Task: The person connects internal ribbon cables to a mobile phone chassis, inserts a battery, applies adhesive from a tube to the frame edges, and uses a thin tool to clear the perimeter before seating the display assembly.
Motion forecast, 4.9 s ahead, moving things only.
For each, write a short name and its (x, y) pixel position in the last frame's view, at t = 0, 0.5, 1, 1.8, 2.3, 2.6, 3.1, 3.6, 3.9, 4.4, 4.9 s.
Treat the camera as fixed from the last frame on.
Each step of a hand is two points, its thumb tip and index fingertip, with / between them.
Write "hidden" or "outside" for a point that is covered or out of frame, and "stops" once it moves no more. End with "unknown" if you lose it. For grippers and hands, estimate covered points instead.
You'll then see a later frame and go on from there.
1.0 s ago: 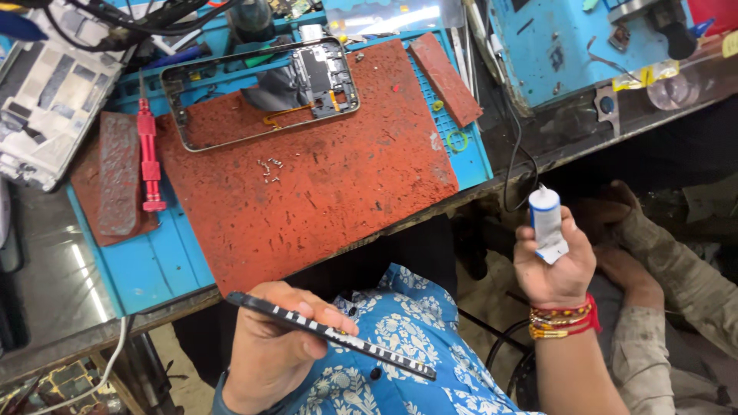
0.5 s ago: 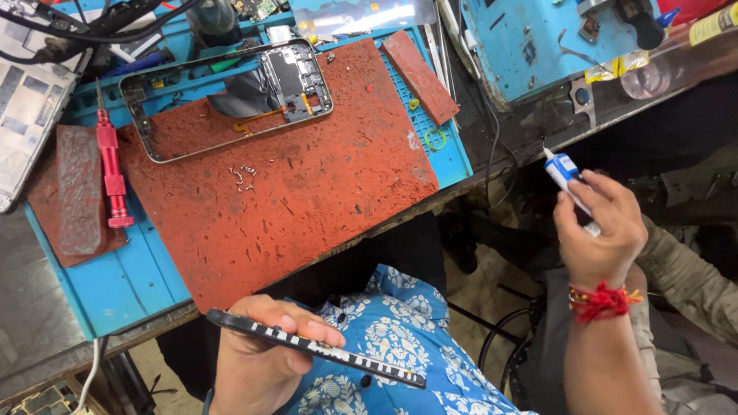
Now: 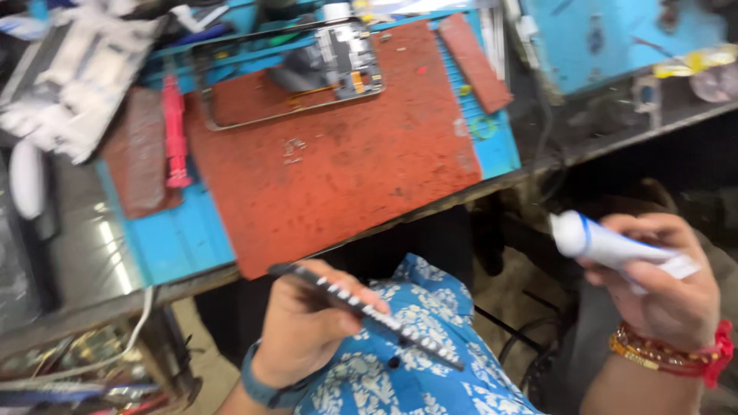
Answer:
black phone chassis: (367, 314) (351, 302) (350, 303) (359, 308) (353, 310) (350, 312) (348, 309) (345, 307) (349, 309) (340, 312) (336, 312)
white and blue glue tube: (617, 248) (540, 318) (520, 326) (601, 249) (514, 142) (466, 119) (467, 99) stops
metal tweezers: (498, 39) (498, 39) (498, 39) (498, 39) (498, 39) (498, 39) (498, 39) (488, 165) (477, 312) (428, 316) (442, 310)
left hand: (350, 331)/(340, 292) (351, 329)/(340, 287) (359, 330)/(356, 301) (356, 328)/(344, 289) (350, 327)/(341, 292) (350, 330)/(336, 296) (350, 327)/(333, 294) (347, 324)/(330, 293) (354, 330)/(334, 299) stops
right hand: (638, 265)/(640, 222) (574, 321)/(589, 285) (548, 329)/(563, 300) (591, 260)/(616, 252) (537, 151)/(559, 128) (486, 142)/(511, 129) (505, 59)/(519, 39) (581, 69)/(577, 59) (454, 320)/(437, 281) (380, 348)/(373, 301) (403, 313)/(375, 310)

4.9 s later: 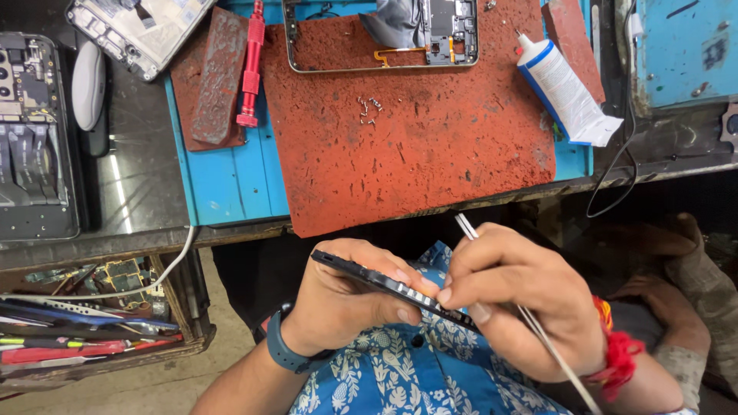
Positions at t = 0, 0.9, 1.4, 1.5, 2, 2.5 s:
metal tweezers: (528, 314) (533, 281) (551, 298) (552, 296) (549, 298) (559, 287)
right hand: (475, 307)/(450, 298) (467, 316)/(453, 307) (466, 317)/(454, 306) (466, 318)/(453, 309) (464, 317)/(456, 310) (473, 305)/(452, 306)

